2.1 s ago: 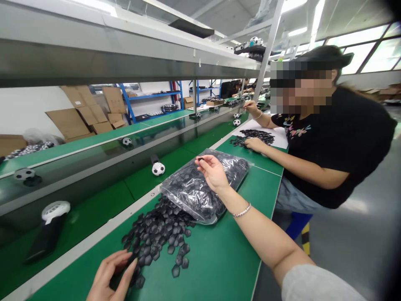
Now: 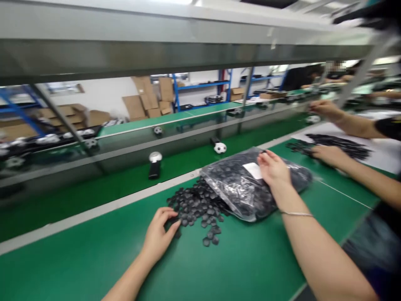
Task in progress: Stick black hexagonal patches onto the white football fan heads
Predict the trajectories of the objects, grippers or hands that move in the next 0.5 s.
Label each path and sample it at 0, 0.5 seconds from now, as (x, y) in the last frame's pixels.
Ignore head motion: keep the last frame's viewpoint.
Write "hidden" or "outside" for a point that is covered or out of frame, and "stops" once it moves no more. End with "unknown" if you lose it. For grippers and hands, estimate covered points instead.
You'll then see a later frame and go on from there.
black hexagonal patch: (263, 151) (253, 153)

